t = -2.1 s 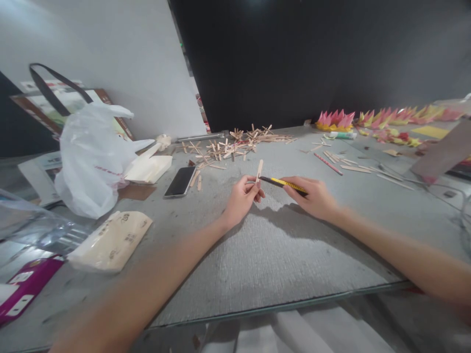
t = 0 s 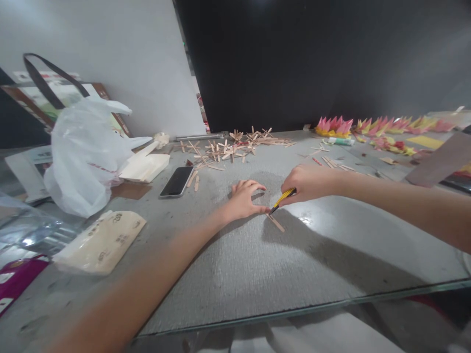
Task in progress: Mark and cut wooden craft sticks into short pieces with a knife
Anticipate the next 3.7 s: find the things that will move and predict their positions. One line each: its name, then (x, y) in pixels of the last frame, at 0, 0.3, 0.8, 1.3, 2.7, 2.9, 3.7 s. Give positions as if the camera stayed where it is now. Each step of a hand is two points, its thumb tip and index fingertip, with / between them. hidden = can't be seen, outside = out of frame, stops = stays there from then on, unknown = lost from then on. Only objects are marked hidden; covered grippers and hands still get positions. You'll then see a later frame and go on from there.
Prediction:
yellow and black utility knife: (283, 197) (284, 197) (283, 198) (284, 197) (273, 208) (268, 212) hidden
wooden craft stick: (274, 221) (275, 221) (275, 220) (275, 220) (267, 227) (267, 228) hidden
right hand: (279, 205)/(295, 203) (281, 205)/(295, 202) (281, 203)/(294, 199) (282, 202)/(295, 200) (274, 212)/(286, 205) (276, 210)/(277, 210) (270, 213)/(273, 217)

